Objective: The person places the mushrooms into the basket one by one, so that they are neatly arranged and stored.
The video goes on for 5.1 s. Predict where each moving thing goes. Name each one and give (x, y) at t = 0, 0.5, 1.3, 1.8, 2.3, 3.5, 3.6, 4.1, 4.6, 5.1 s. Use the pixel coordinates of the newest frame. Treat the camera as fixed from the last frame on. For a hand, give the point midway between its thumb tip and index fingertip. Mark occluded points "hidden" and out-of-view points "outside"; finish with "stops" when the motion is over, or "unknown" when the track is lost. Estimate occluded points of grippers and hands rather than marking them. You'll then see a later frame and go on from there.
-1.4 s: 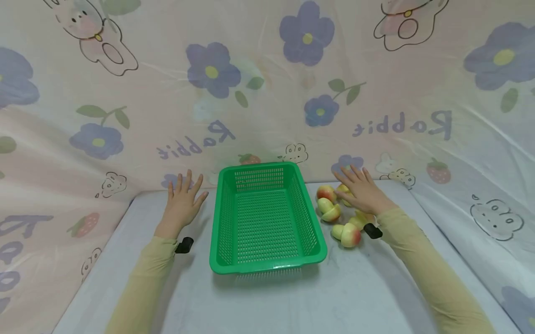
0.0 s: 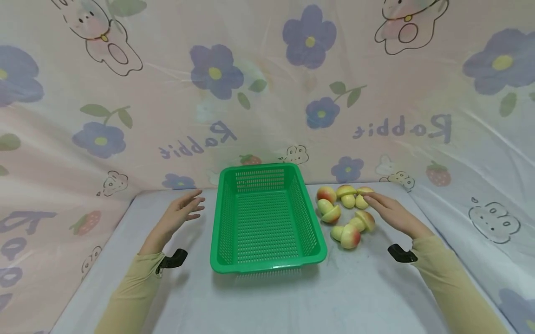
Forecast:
yellow mushroom with reddish cap: (363, 221) (363, 221) (363, 221) (361, 222) (362, 222) (362, 209) (361, 206) (351, 199) (328, 192) (300, 190)
left hand: (202, 195) (213, 209) (218, 211) stops
right hand: (369, 196) (377, 208) (372, 215) (369, 214) (364, 215) (367, 203) (365, 200) (354, 193) (332, 186) (302, 185)

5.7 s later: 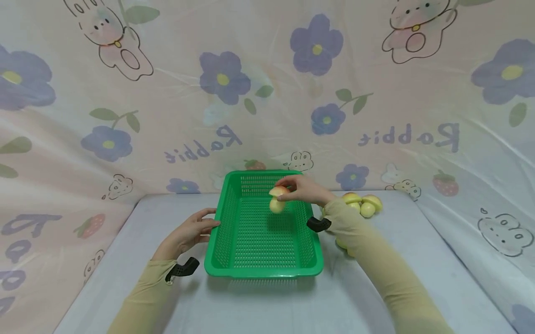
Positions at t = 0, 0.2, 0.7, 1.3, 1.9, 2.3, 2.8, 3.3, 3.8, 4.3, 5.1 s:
yellow mushroom with reddish cap: (278, 199) (273, 196) (264, 204) (254, 208) (248, 213) (246, 215) stops
right hand: (278, 194) (273, 192) (262, 200) (252, 204) (246, 208) (245, 209) (244, 208) (243, 208) (245, 207) (247, 199) (264, 183)

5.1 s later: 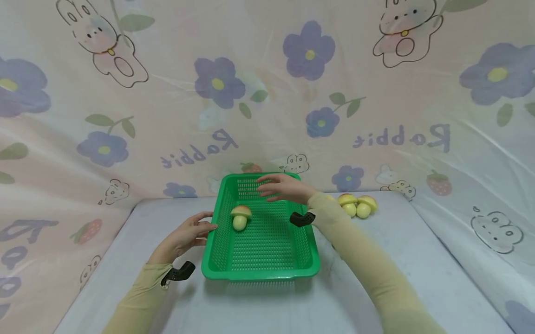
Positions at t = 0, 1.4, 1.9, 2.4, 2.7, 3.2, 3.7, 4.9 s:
right hand: (261, 185) (318, 196) (340, 200) (359, 212) (364, 222) (364, 231) (357, 234) (354, 236)

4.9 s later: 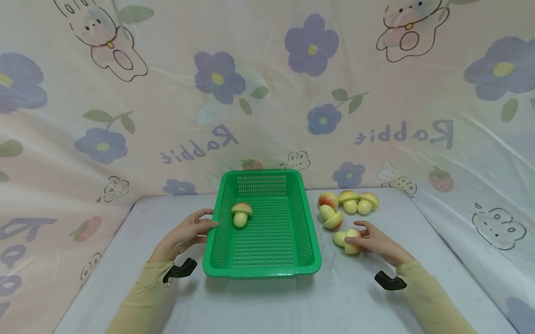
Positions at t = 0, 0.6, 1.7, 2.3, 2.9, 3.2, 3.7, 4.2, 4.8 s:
yellow mushroom with reddish cap: (349, 240) (348, 241) (348, 241) (354, 243) (354, 236) (351, 229) (340, 223) (329, 216) (307, 212)
right hand: (355, 233) (352, 236) (352, 236) (359, 238) (360, 231) (356, 223) (345, 218) (332, 212) (310, 207)

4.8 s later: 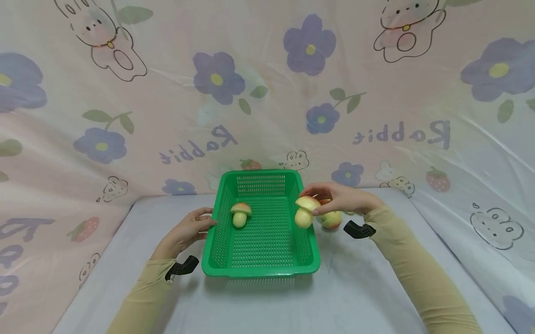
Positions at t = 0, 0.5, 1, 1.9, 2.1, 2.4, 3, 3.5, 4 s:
yellow mushroom with reddish cap: (306, 212) (291, 210) (280, 207) (265, 214) stops
right hand: (308, 206) (294, 205) (281, 203) (264, 209) stops

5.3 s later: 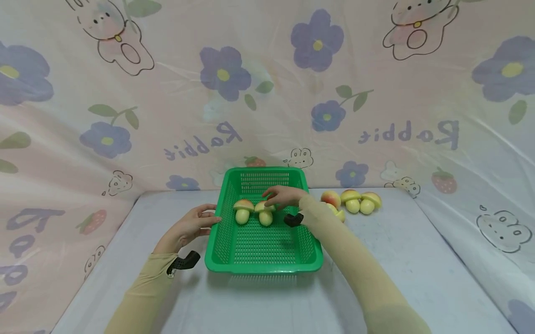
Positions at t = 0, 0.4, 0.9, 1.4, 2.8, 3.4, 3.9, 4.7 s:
right hand: (265, 201) (269, 191) (277, 195) (282, 192) (357, 206) (354, 217) (346, 213) (340, 215)

